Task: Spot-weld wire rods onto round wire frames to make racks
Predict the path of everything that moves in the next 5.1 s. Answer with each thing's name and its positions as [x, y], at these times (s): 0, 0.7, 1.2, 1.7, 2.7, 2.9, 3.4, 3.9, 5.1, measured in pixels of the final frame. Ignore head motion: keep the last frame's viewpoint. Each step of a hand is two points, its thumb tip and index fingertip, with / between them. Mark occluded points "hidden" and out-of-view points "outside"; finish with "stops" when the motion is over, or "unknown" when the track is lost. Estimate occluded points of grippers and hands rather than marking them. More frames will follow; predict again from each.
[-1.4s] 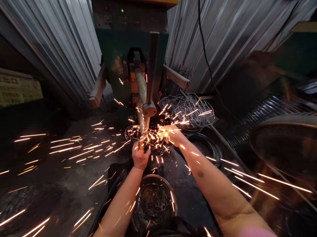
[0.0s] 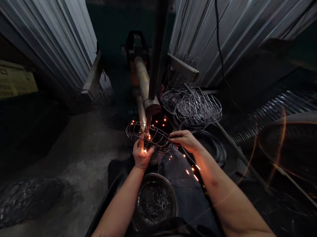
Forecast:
oval wire rack: [149, 136] [146, 136] [148, 137] [144, 137] [147, 139] [145, 138] [145, 137] [145, 137] [141, 137]
right hand: [168, 140]/[167, 138] [166, 139]/[166, 137] [162, 136]/[161, 133] [161, 136]/[161, 134] [164, 138]/[163, 135] [160, 135]/[158, 133] [161, 132]/[160, 131] [156, 129]/[156, 129] [148, 139]/[148, 141]

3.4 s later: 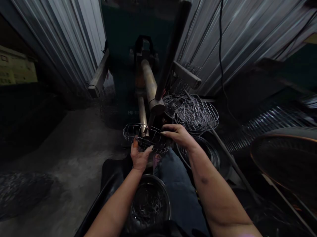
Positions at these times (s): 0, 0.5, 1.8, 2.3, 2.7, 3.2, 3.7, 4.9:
right hand: [162, 134]/[160, 133] [158, 130]/[157, 130] [149, 139]/[148, 142] [148, 140]/[145, 138] [147, 137]/[145, 138] [168, 133]/[166, 133] [167, 134]/[165, 134] [160, 129]/[158, 129]

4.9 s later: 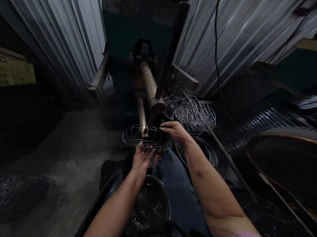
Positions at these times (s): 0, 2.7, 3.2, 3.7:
round wire frames: hidden outside outside [287, 187]
right hand: [159, 128]/[157, 128] [205, 175]/[210, 167] outside [219, 201]/[221, 183]

